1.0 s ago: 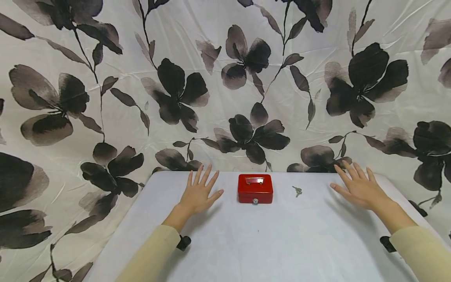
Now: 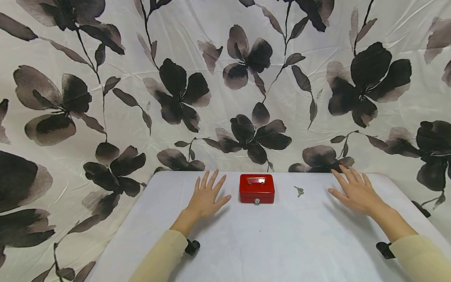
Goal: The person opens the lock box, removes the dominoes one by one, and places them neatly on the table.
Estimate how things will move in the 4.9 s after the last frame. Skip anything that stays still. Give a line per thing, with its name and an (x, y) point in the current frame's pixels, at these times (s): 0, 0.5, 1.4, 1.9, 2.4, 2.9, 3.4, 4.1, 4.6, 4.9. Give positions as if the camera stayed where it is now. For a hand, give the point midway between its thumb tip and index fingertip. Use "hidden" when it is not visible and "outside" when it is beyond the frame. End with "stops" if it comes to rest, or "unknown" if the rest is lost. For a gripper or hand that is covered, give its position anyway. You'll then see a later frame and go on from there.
left hand: (221, 185) (224, 186) (228, 187) (230, 186) (232, 186) (233, 185) (235, 186) (238, 187) stops
right hand: (322, 179) (318, 182) (312, 183) (312, 183) (306, 187) (300, 188) (296, 189) stops

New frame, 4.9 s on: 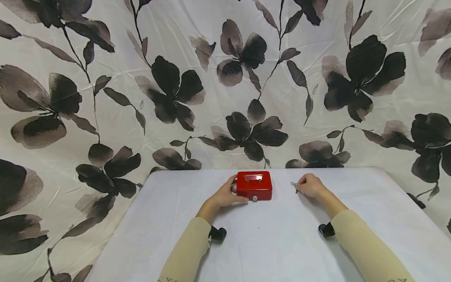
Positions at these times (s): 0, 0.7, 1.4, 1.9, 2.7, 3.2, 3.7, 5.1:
small silver keys on a ring: (296, 186) (295, 188) (292, 189) (291, 190) (291, 192) (291, 190) (292, 188) (285, 200)
right hand: (290, 186) (288, 187) (285, 189) (284, 190) (283, 191) (283, 188) (284, 187) (277, 192)

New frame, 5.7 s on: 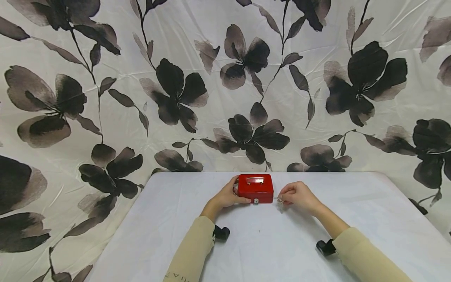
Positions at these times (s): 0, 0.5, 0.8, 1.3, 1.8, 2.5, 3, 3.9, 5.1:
small silver keys on a ring: (280, 200) (280, 197) (279, 198) (277, 199) (275, 198) (271, 197) (269, 199) (264, 198) (263, 199)
right hand: (272, 195) (273, 192) (272, 193) (271, 193) (268, 193) (264, 192) (261, 192) (257, 192) (254, 196)

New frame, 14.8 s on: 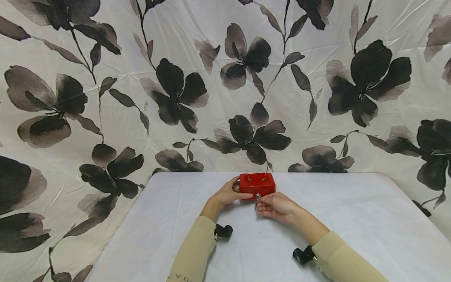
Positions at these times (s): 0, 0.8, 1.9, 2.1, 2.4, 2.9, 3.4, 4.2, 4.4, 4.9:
right hand: (252, 200) (251, 200) (265, 201) (268, 198) (267, 192) (264, 190) (263, 187) stops

